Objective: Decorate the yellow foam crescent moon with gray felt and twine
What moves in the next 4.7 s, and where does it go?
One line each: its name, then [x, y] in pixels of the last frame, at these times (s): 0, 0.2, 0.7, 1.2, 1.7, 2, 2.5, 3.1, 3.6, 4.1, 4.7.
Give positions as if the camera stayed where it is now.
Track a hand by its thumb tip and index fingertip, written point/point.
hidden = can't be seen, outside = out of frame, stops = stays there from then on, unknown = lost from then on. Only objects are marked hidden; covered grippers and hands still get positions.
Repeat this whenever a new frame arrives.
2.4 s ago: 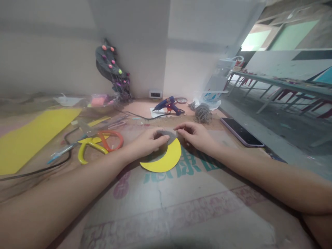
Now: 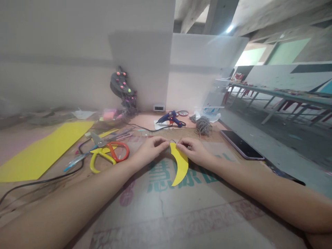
yellow foam crescent moon with gray felt: [181, 162] [182, 162] [182, 157] [183, 150] [181, 144] [175, 150] [174, 157] [173, 161] [173, 159] stops
left hand: [171, 143]/[170, 146] [171, 144]/[169, 148] [161, 133]/[161, 140] [165, 136]/[161, 142] [169, 144]/[166, 146] [167, 139]/[166, 146] stops
right hand: [177, 145]/[179, 151] [177, 146]/[178, 151] [179, 142]/[182, 148] [182, 135]/[183, 141] [185, 135]/[183, 136] [178, 142]/[179, 144] [180, 140]/[181, 144] [177, 143]/[178, 145] [183, 136]/[183, 134] [183, 128]/[181, 119] [171, 121]/[172, 118]

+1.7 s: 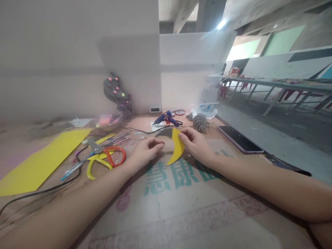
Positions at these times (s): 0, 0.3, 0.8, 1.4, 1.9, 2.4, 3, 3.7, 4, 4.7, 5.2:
yellow foam crescent moon with gray felt: [177, 145] [171, 151] [170, 158] [170, 162] [169, 160] [170, 160] [170, 159] [167, 155] stops
blue hot glue gun: [167, 117] [167, 117] [167, 117] [167, 117] [167, 117] [167, 117] [167, 114] [194, 132] [193, 138] stops
left hand: [164, 145]/[163, 147] [161, 140]/[162, 148] [163, 140]/[159, 144] [165, 143]/[162, 147] [163, 142]/[160, 145] [163, 142]/[162, 146] [163, 142]/[161, 146] [160, 141]/[159, 142] stops
right hand: [179, 135]/[178, 136] [173, 142]/[174, 144] [175, 141]/[177, 144] [172, 143]/[174, 145] [177, 136]/[178, 134] [178, 128]/[176, 119] [167, 122]/[168, 119] [187, 140]/[188, 144] [186, 144]/[190, 149] stops

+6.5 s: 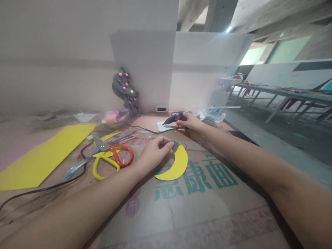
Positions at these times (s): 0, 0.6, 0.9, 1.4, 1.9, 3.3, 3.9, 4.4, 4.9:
yellow foam crescent moon with gray felt: [179, 161] [179, 163] [180, 165] [181, 168] [185, 171] [183, 144] [185, 136] [187, 139] [184, 139]
left hand: [173, 144]/[171, 146] [175, 144]/[172, 148] [176, 146]/[172, 149] [177, 149]/[173, 153] [180, 153]/[176, 157] [173, 140]/[172, 152] [169, 138]/[165, 146] [172, 141]/[170, 148] [170, 139]/[168, 147]
right hand: [177, 123]/[178, 122] [185, 147]/[183, 134] [187, 146]/[183, 140] [187, 146]/[187, 148] [186, 146]/[188, 148] [193, 148]/[191, 151] [196, 146]/[195, 145] [192, 139]/[195, 145] [193, 136]/[193, 142]

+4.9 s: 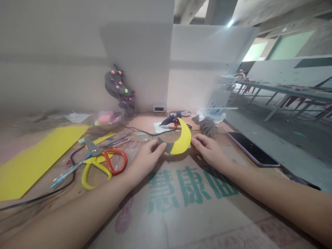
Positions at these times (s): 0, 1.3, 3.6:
blue hot glue gun: [172, 120] [181, 112] hidden
right hand: [191, 139]/[191, 146] [177, 121]/[179, 120] unknown

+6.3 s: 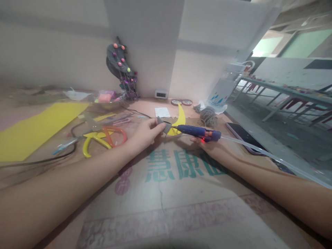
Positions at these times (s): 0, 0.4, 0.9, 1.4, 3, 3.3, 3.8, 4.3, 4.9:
yellow foam crescent moon with gray felt: [177, 126] [177, 126] [177, 126] [179, 125] [178, 123] [175, 119] [181, 125] [181, 139] [182, 138]
blue hot glue gun: [200, 132] [201, 132] [200, 131] [211, 117] [176, 105] stops
left hand: [166, 125]/[160, 133] [167, 125]/[161, 133] [167, 126]/[160, 133] [165, 123]/[160, 132] [165, 121]/[160, 128] [163, 118]/[157, 125] [167, 128]/[166, 128] [169, 133]/[175, 125] [177, 143]/[173, 139]
right hand: [190, 136]/[190, 136] [190, 135]/[190, 135] [190, 136]/[190, 134] [206, 120]/[202, 134] [185, 111]/[184, 108] [180, 136]/[175, 129] [179, 143]/[177, 146] [186, 129]/[184, 132] [188, 127]/[187, 128]

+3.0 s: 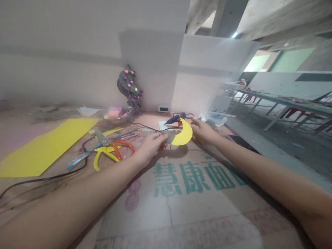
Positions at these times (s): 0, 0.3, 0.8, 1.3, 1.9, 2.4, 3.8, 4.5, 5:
yellow foam crescent moon with gray felt: [182, 137] [179, 133] [185, 139] [186, 152] [187, 152] [186, 152] [187, 158] [185, 154] [185, 157]
left hand: [169, 135]/[165, 142] [168, 133]/[162, 140] [172, 142]/[171, 142] [174, 147]/[179, 138] [182, 157]/[178, 153] [182, 157]/[177, 155] [173, 145]/[176, 138] [173, 142]/[171, 141] [173, 143]/[172, 143]
right hand: [187, 125]/[186, 122] [185, 150]/[179, 143] [184, 156]/[183, 160] [190, 144]/[189, 146] [192, 141]/[191, 142] [194, 144]/[193, 147] [197, 139]/[196, 141] [191, 136]/[186, 137] [184, 146]/[180, 149]

